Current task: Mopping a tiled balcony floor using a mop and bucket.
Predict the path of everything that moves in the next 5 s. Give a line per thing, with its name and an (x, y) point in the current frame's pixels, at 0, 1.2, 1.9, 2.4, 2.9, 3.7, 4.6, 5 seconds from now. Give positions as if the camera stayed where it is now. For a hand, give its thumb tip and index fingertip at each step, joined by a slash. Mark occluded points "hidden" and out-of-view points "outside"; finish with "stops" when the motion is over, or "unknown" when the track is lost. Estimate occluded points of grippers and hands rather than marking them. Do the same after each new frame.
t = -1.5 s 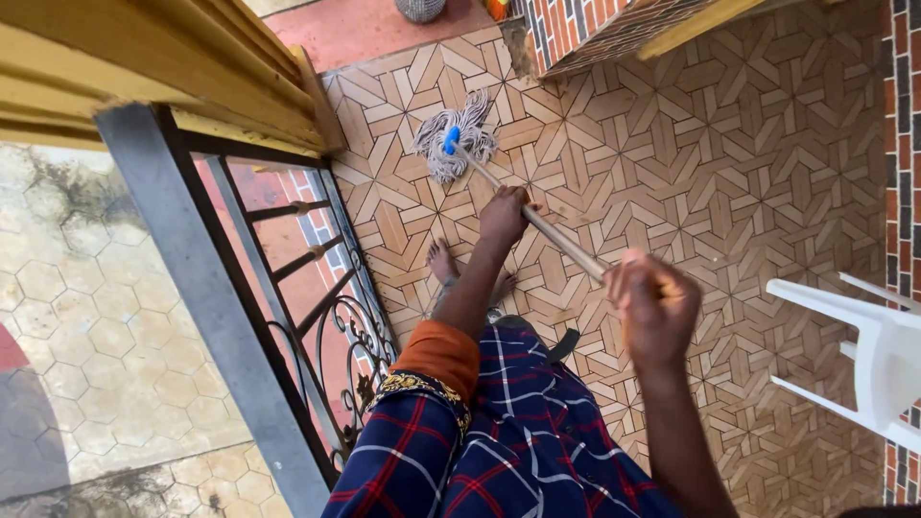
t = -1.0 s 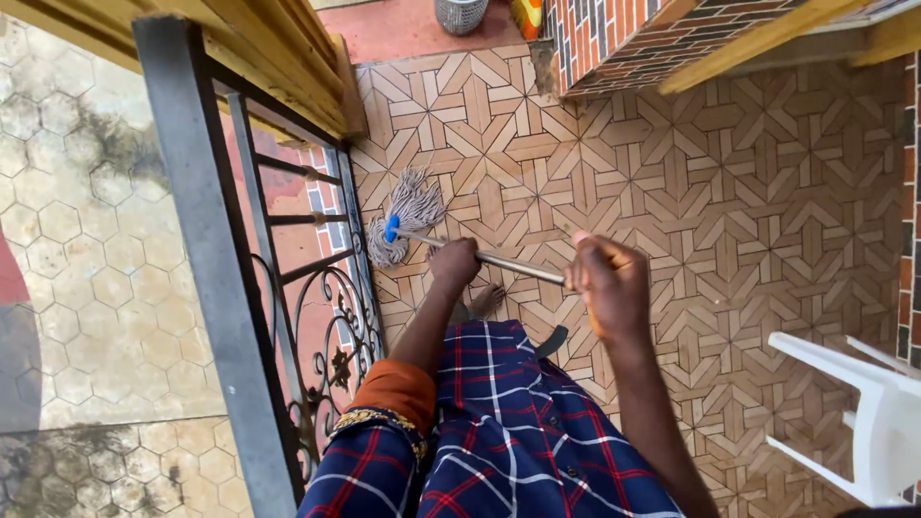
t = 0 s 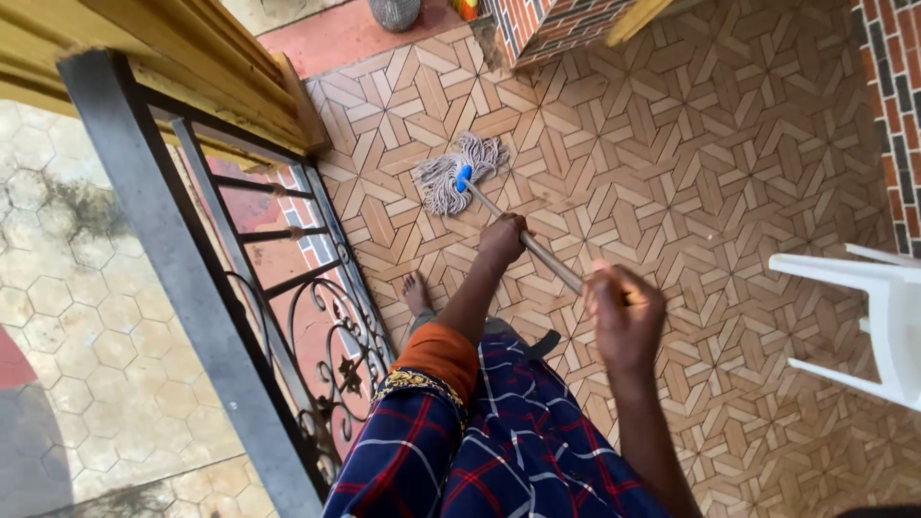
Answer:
string mop with metal handle and blue cap: (494, 210) (441, 224) (479, 230) (470, 229) (443, 249) (458, 238) (421, 276) (453, 280)
left hand: (534, 232)/(523, 231) (493, 237)/(483, 240) (527, 263)/(534, 255) (504, 255)/(507, 251) (507, 249)/(498, 253) (499, 256)/(503, 249) (472, 294)/(469, 284) (495, 308)/(493, 288)
right hand: (603, 274)/(587, 271) (553, 281)/(548, 309) (683, 325)/(662, 378) (539, 339)/(542, 359) (624, 210)/(626, 258) (543, 312)/(535, 321) (609, 278)/(611, 314) (621, 324)/(614, 366)

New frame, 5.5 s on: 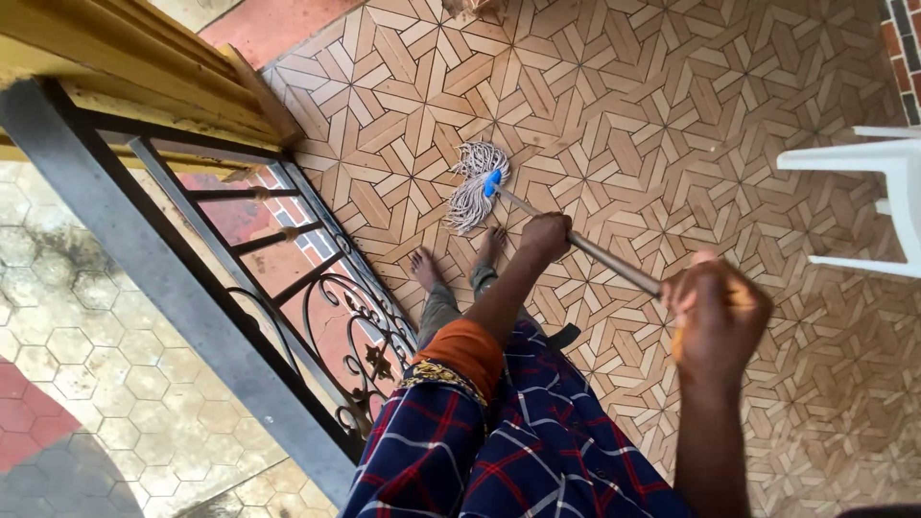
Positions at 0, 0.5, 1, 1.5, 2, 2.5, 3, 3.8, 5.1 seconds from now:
string mop with metal handle and blue cap: (530, 211) (461, 247) (506, 210) (589, 167) (523, 220) (558, 165) (599, 49) (545, 170) (521, 145)
left hand: (574, 235)/(565, 232) (499, 265)/(491, 261) (532, 223)/(524, 220) (606, 187)/(596, 188) (544, 236)/(535, 230) (568, 193)/(562, 192) (606, 93)/(598, 94) (570, 179)/(560, 181) (551, 148)/(545, 149)
right hand: (694, 267)/(688, 302) (673, 260)/(676, 292) (689, 223)/(680, 254) (778, 217)/(766, 243) (733, 189)/(737, 211) (765, 144)/(760, 184) (723, 92)/(711, 107) (771, 28)/(785, 59) outside

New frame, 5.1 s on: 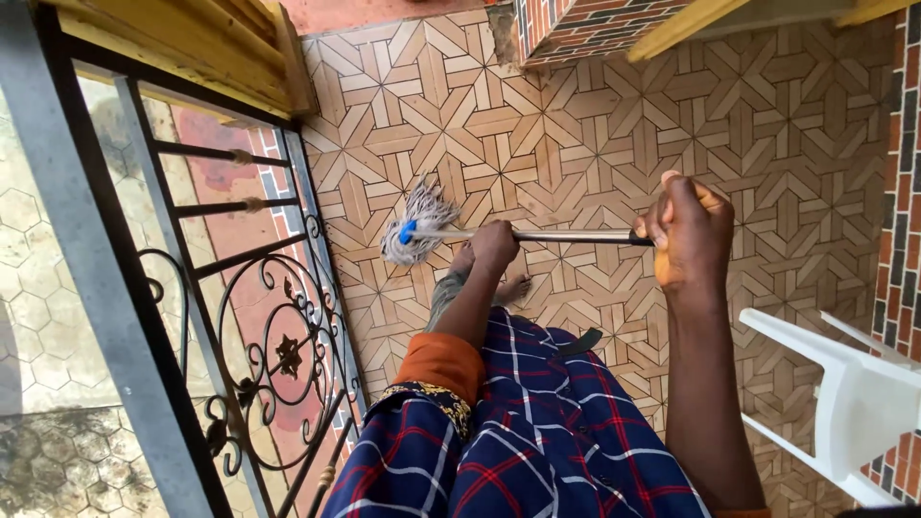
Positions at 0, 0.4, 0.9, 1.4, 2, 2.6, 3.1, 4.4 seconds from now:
string mop with metal handle and blue cap: (468, 235) (471, 215) (486, 169) (550, 273) (515, 316) (499, 281) (621, 260) (604, 258)
left hand: (512, 238)/(508, 235) (514, 222)/(506, 220) (503, 187)/(498, 180) (573, 285)/(558, 282) (535, 319)/(529, 316) (500, 291)/(500, 283) (618, 299)/(606, 293) (599, 278)/(589, 274)
right hand: (671, 176)/(679, 216) (648, 215)/(643, 261) (506, 287)/(524, 303) (689, 369)/(671, 408) (704, 420)/(692, 454) (663, 352)/(649, 383) (724, 389)/(704, 388) (760, 344)/(753, 381)

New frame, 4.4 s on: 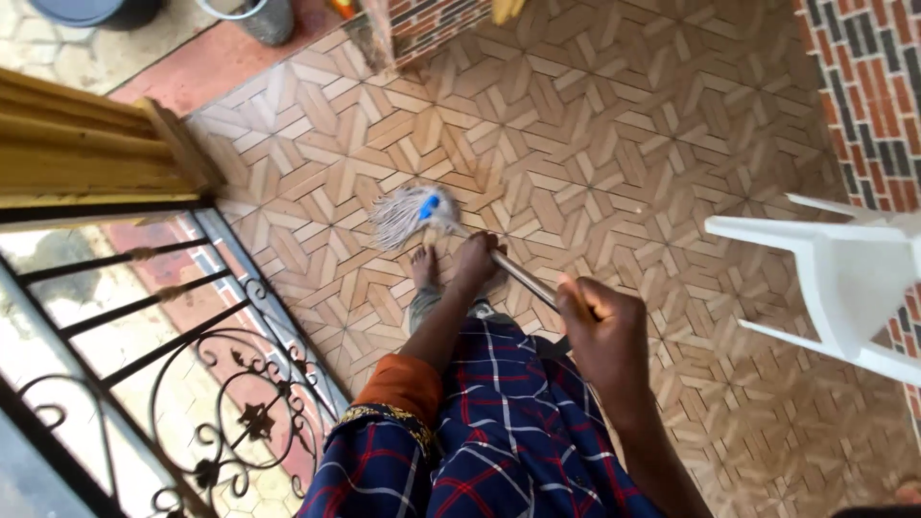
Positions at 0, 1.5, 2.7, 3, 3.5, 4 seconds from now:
string mop with metal handle and blue cap: (463, 233) (481, 221) (479, 189) (497, 223) (457, 177) (483, 225)
left hand: (504, 248)/(493, 248) (519, 235)/(511, 239) (536, 211)/(507, 216) (559, 239)/(534, 252) (482, 186)/(475, 176) (537, 203)/(514, 215)
right hand: (561, 278)/(571, 317) (594, 292)/(588, 331) (592, 222)/(583, 215) (608, 255)/(603, 296) (493, 269)/(489, 259) (571, 208)/(575, 249)

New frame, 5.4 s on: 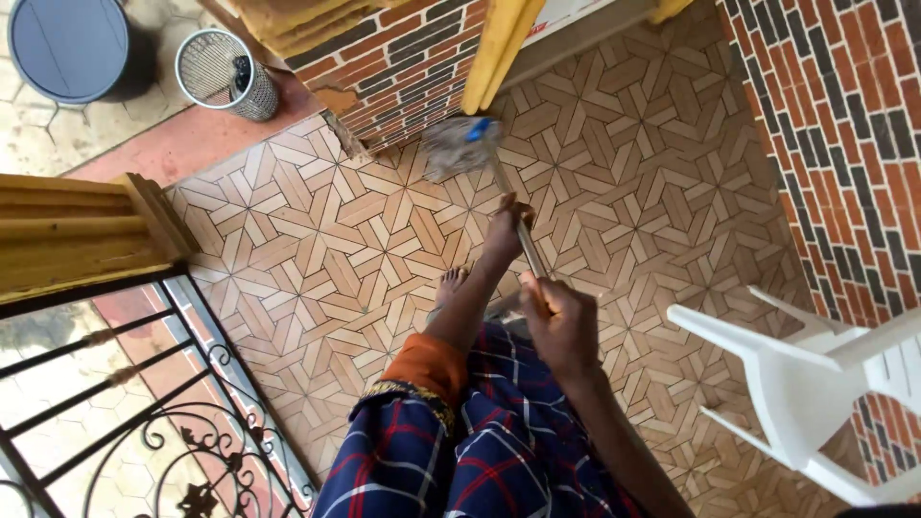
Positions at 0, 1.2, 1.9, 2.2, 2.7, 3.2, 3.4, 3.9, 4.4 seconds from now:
string mop with metal handle and blue cap: (507, 189) (533, 177) (583, 134) (582, 135) (500, 158) (587, 158) (618, 147) (581, 170) (524, 180)
left hand: (532, 214)/(530, 208) (576, 183)/(555, 188) (645, 152)/(623, 162) (654, 152)/(624, 163) (561, 156)/(538, 164) (624, 175)/(628, 170) (652, 180)/(657, 170) (634, 189)/(621, 188) (563, 198)/(567, 191)
right hand: (525, 277)/(534, 296) (692, 166)/(696, 201) (772, 122)/(760, 132) (813, 92)/(821, 125) (672, 99)/(687, 139) (781, 142)/(778, 188) (794, 162)/(785, 163) (820, 131)/(826, 164) (700, 145)/(699, 169)

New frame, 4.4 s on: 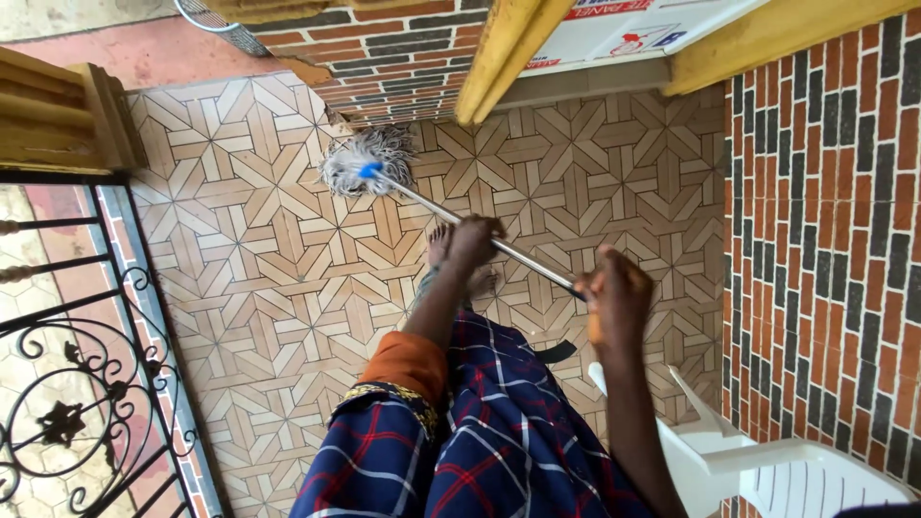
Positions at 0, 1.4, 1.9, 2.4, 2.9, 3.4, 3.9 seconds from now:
string mop with metal handle and blue cap: (453, 219) (426, 212) (512, 235) (472, 230) (524, 230) (565, 230) (496, 221)
left hand: (496, 243)/(503, 238) (500, 238)/(477, 238) (567, 254)/(546, 260) (524, 251)/(509, 253) (547, 263)/(549, 251) (616, 271)/(589, 264) (547, 250)/(521, 247)
right hand: (604, 250)/(594, 273) (644, 251)/(639, 294) (672, 329)/(661, 371) (653, 285)/(646, 326) (701, 322)/(688, 357) (773, 337)/(767, 363) (678, 278)/(672, 320)

